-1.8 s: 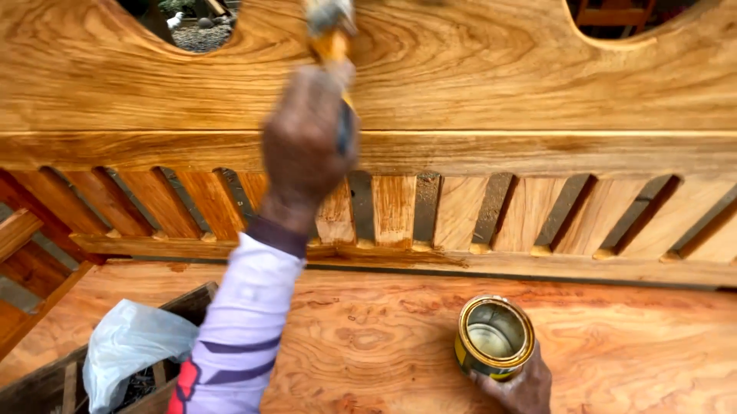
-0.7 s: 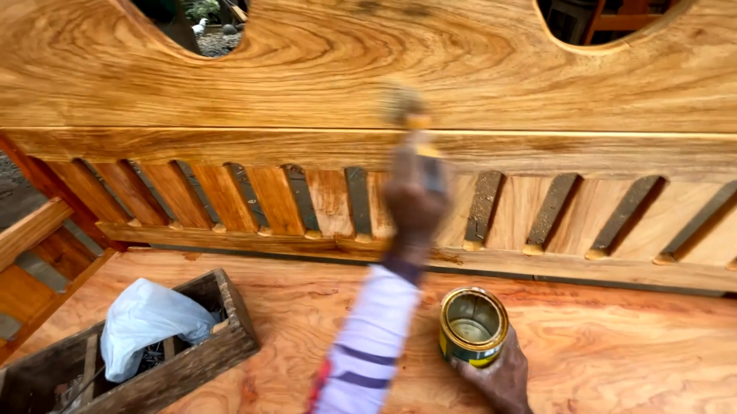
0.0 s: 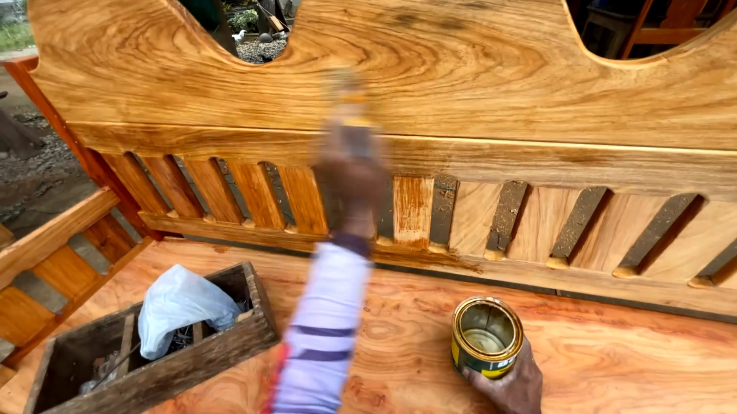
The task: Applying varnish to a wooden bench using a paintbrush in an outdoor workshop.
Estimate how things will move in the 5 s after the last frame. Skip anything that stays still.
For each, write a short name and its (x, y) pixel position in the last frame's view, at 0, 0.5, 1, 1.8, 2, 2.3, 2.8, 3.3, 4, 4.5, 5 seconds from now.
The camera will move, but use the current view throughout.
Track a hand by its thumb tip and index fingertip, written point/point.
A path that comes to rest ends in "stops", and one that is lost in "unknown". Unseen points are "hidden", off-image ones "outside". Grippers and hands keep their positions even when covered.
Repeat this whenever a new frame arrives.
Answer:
paintbrush with yellow and black handle: (351, 112) (322, 13) outside outside outside (550, 11) outside (344, 4) (309, 264) (444, 368) (440, 377)
green and yellow varnish can: (486, 338) (484, 336) (485, 337) (483, 336) (480, 334) (483, 338) (478, 338) (486, 338) (482, 339) (454, 365) (448, 377)
left hand: (360, 122)/(350, 111) (349, 34)/(343, 16) (409, 3)/(412, 4) (422, 1)/outside outside (512, 25)/outside outside (356, 10)/outside (278, 276)/(285, 260) (444, 380)/(446, 366) (442, 392)/(438, 386)
right hand: (466, 368)/(506, 328) (463, 365)/(506, 325) (466, 363)/(513, 322) (464, 369)/(509, 319) (463, 367)/(510, 318) (464, 368)/(509, 319) (460, 367)/(492, 322) (465, 368)/(491, 325) (462, 370)/(506, 325) (446, 404)/(480, 344) (435, 408)/(475, 347)

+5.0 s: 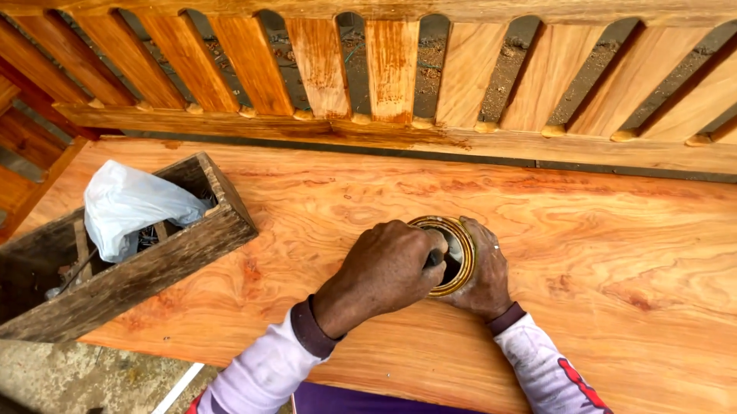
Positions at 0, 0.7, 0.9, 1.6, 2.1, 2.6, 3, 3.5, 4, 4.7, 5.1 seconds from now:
paintbrush with yellow and black handle: (434, 255) (421, 266) (416, 247) (394, 250) (393, 245) (398, 242) (402, 249) (303, 99) (321, 117) (308, 70) (327, 58)
green and yellow varnish can: (438, 255) (438, 261) (436, 259) (437, 246) (440, 237) (452, 235) (457, 233) (456, 230) (459, 227) (464, 227) (465, 225)
left hand: (437, 269)/(432, 265) (410, 276)/(415, 276) (405, 255)/(411, 254) (362, 249)/(372, 245) (353, 254)/(364, 247) (357, 255)/(371, 244) (358, 262)/(373, 257) (302, 123)/(290, 102) (318, 132)/(322, 122) (320, 115)/(318, 93) (337, 107)/(337, 77)
right hand: (425, 285)/(467, 223) (422, 288)/(446, 228) (422, 281)/(449, 226) (429, 278)/(457, 221) (433, 266)/(462, 217) (437, 267)/(474, 214) (441, 268)/(479, 214) (441, 264)/(483, 210) (442, 262)/(485, 209) (443, 259)/(492, 208) (444, 258)/(493, 206)

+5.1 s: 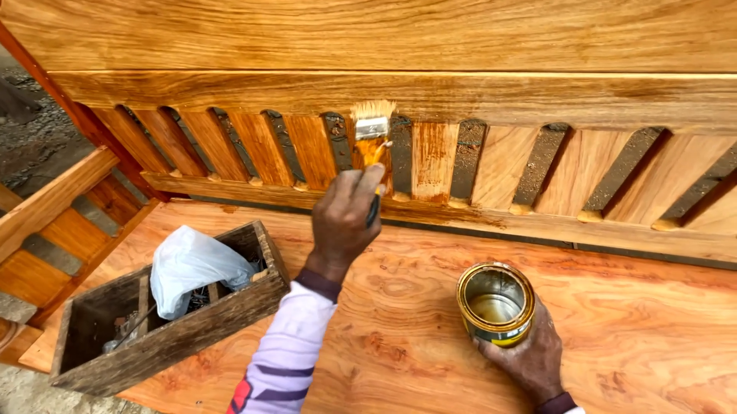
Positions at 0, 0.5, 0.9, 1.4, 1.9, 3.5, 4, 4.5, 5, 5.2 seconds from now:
paintbrush with yellow and black handle: (371, 155) (394, 166) (398, 164) (387, 207) (337, 172) (301, 182) (294, 193) (314, 200) (343, 190) (352, 221)
left hand: (377, 192)/(379, 170) (404, 197)/(403, 186) (414, 190)/(406, 178) (393, 235)/(391, 225) (353, 200)/(346, 187) (309, 209)/(309, 194) (301, 207)/(296, 192) (317, 210)/(312, 195) (346, 212)/(351, 195) (355, 239)/(354, 224)

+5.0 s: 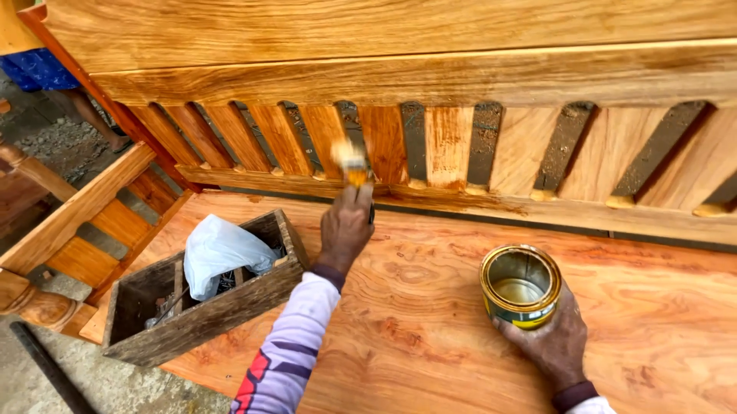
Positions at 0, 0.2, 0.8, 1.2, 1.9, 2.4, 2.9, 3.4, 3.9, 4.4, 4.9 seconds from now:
paintbrush with yellow and black handle: (357, 177) (366, 208) (345, 208) (373, 212) (378, 207) (360, 208) (394, 203) (396, 202) (398, 188) (324, 183) (358, 158)
green and yellow varnish can: (521, 286) (518, 287) (523, 289) (522, 288) (528, 288) (527, 287) (524, 287) (524, 287) (542, 277) (553, 292) (541, 307)
left hand: (360, 199)/(364, 182) (370, 226)/(368, 211) (354, 217)/(347, 207) (374, 219)/(368, 213) (372, 237)/(375, 212) (361, 237)/(365, 217) (393, 236)/(398, 214) (401, 230)/(402, 209) (404, 218)/(403, 203) (330, 192)/(334, 180) (354, 177)/(357, 163)
right hand: (497, 318)/(549, 272) (494, 320)/(544, 274) (498, 319)/(551, 274) (499, 319)/(552, 274) (502, 316)/(547, 278) (502, 316)/(549, 278) (500, 316)/(546, 277) (499, 316)/(546, 280) (522, 305)/(549, 288) (524, 314)/(560, 294) (515, 324)/(550, 312)

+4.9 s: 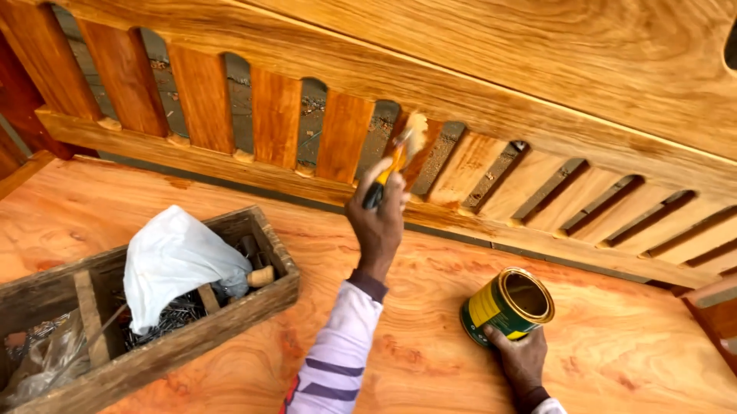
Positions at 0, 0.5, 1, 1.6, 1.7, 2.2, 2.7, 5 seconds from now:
paintbrush with yellow and black handle: (395, 161) (413, 204) (429, 205) (446, 200) (440, 214) (439, 226) (336, 224) (352, 227)
green and yellow varnish can: (507, 308) (523, 300) (536, 294) (552, 291) (551, 287) (550, 280) (547, 293) hidden
left hand: (391, 181)/(388, 165) (416, 218)/(412, 200) (438, 204)/(428, 190) (454, 211)/(445, 200) (441, 220)/(432, 208) (441, 234)/(435, 226) (342, 235)/(335, 225) (339, 232)/(343, 233)
right hand: (488, 324)/(510, 312) (508, 326)/(529, 298) (524, 323)/(550, 286) (542, 320)/(562, 286) (540, 318)/(559, 288) (540, 309)/(558, 283) (534, 322)/(549, 294) unknown

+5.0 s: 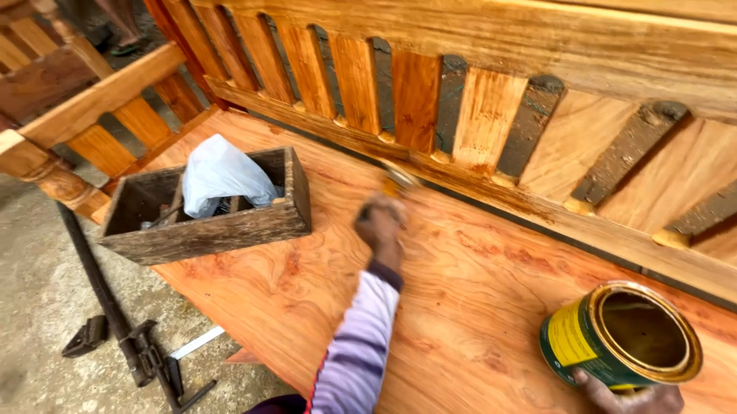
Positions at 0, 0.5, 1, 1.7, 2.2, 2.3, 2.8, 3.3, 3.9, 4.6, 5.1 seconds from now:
paintbrush with yellow and black handle: (388, 191) (345, 158) (480, 232) (649, 295) (610, 275) (724, 379) outside outside outside outside outside
left hand: (373, 193)/(377, 195) (350, 162)/(350, 161) (480, 240)/(476, 224) (639, 315)/(647, 289) (600, 296)/(595, 270) (701, 395)/(701, 359) outside outside outside outside outside

